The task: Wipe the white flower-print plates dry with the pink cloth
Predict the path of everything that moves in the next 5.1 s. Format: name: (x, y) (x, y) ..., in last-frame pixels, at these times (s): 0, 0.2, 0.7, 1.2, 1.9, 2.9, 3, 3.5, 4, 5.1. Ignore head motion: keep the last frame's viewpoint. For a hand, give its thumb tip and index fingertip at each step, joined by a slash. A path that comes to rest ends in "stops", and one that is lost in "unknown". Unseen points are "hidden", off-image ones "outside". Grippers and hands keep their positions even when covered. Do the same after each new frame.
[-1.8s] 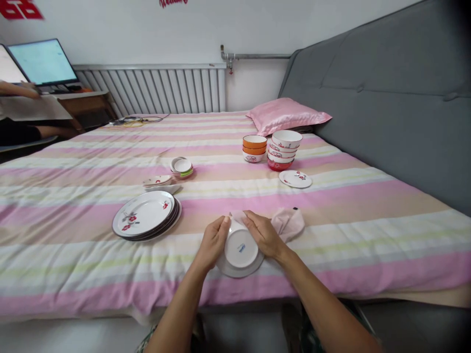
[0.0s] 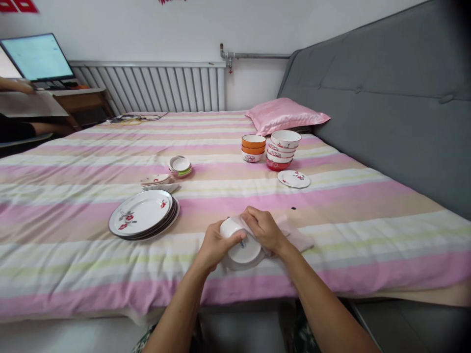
small white flower-print plate: (242, 244) (243, 252) (231, 225) (235, 216) (241, 238) (239, 239) (240, 238) (231, 229) (215, 219) (232, 239)
pink cloth: (288, 236) (287, 237) (284, 237) (280, 243) (277, 253) (269, 254) (269, 255) (265, 251) (272, 245) (266, 255)
left hand: (246, 235)/(243, 229) (247, 242)/(245, 238) (231, 217)/(225, 210) (228, 210)/(225, 208) (244, 227)/(241, 221) (244, 230)/(240, 224) (244, 230)/(241, 225) (231, 220)/(227, 214) (209, 211)/(205, 207) (229, 220)/(227, 218)
right hand: (243, 215)/(249, 226) (232, 224)/(241, 235) (248, 202)/(248, 213) (262, 203)/(253, 211) (243, 214)/(247, 215) (243, 218)/(237, 208) (243, 218)/(239, 211) (244, 212)/(240, 211) (234, 215)/(227, 203) (242, 210)/(233, 211)

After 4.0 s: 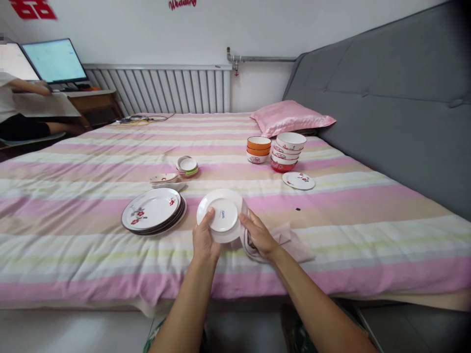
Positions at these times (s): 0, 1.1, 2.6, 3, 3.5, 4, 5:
small white flower-print plate: (222, 216) (239, 236) (250, 238) (248, 241) (244, 236) (240, 225) (248, 243)
pink cloth: (277, 242) (272, 251) (281, 253) (279, 256) (274, 253) (286, 244) (281, 259)
left hand: (217, 209)/(213, 205) (237, 217)/(234, 215) (234, 214)/(240, 216) (246, 227)/(244, 220) (242, 221)/(238, 216) (235, 216)/(228, 212) (236, 215)/(241, 217)
right hand: (241, 213)/(234, 201) (249, 208)/(240, 209) (255, 208)/(249, 213) (251, 212)/(246, 216) (252, 206)/(244, 208) (257, 203)/(249, 204) (254, 210)/(247, 215)

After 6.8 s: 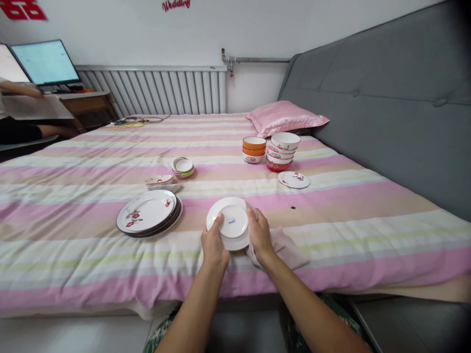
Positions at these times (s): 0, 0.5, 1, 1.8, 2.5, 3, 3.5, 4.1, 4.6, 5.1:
small white flower-print plate: (230, 223) (223, 219) (215, 217) (215, 211) (226, 211) (237, 211) (234, 219) (228, 221) (226, 216) (220, 214)
pink cloth: (275, 252) (279, 250) (274, 241) (276, 249) stops
left hand: (225, 214)/(221, 211) (216, 213)/(214, 210) (201, 212)/(203, 208) (202, 214)/(207, 206) (213, 212)/(224, 207) (229, 215)/(238, 209) (230, 216)/(237, 223) (223, 215)/(230, 216) (216, 214)/(223, 212) (204, 211)/(210, 208)

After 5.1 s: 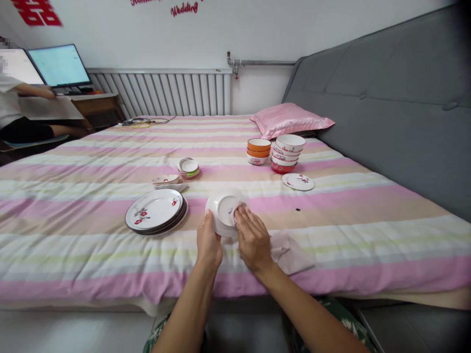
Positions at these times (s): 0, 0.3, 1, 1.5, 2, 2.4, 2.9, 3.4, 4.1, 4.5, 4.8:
small white flower-print plate: (226, 213) (233, 219) (225, 213) (231, 218) (234, 220) (224, 218) (210, 208) (229, 226) stops
pink cloth: (284, 251) (285, 252) (282, 252) (285, 252) (284, 252) (283, 252) (262, 231) (269, 235) (259, 247) stops
left hand: (211, 210)/(217, 207) (224, 211)/(231, 210) (208, 209)/(215, 207) (216, 211)/(223, 207) (222, 213)/(228, 211) (205, 210)/(212, 209) (202, 210)/(210, 213) (244, 251)/(243, 233) (224, 230)/(213, 227) (231, 236)/(224, 233) (227, 231)/(224, 228)
right hand: (243, 226)/(234, 211) (244, 223)/(238, 207) (232, 237)/(219, 225) (244, 226)/(234, 209) (236, 232)/(223, 218) (233, 238)/(217, 230) (272, 206)/(267, 203) (276, 204)/(274, 202) (247, 210)/(246, 199) (244, 215)/(244, 206) (248, 224)/(251, 215)

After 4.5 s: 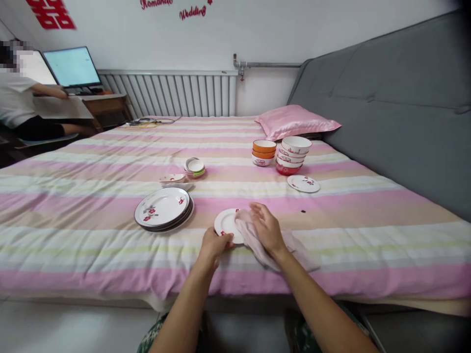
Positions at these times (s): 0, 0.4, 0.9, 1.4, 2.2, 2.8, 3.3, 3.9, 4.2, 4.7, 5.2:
pink cloth: (262, 245) (264, 246) (277, 234) (278, 231) (263, 220) (287, 219) (292, 207) (268, 223) (273, 209) (300, 212) (300, 210)
left hand: (237, 235)/(230, 231) (234, 230)/(231, 226) (230, 229)/(227, 224) (225, 227)/(223, 223) (220, 225)/(218, 221) stops
right hand: (251, 214)/(250, 205) (254, 223)/(257, 215) (282, 199)/(282, 203) (285, 193)/(288, 202) (254, 232)/(255, 219) (300, 201)/(298, 204) (295, 195)/(299, 184) (279, 237)/(270, 212) (300, 208)/(289, 198) (268, 215)/(260, 212) (268, 206)/(265, 207)

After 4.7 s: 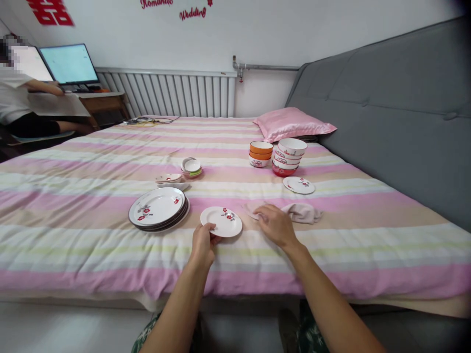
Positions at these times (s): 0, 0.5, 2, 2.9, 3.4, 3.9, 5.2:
small white flower-print plate: (222, 222) (221, 221) (229, 225) (221, 212) (222, 210) (226, 209) (243, 215)
pink cloth: (293, 213) (294, 211) hidden (271, 217) (270, 218) (271, 218) (275, 214)
left hand: (214, 225)/(212, 222) (214, 224)/(212, 222) (223, 217)/(225, 219) (213, 212)/(214, 215) (215, 212)/(217, 212) (220, 212)/(220, 212) (235, 217)/(236, 218)

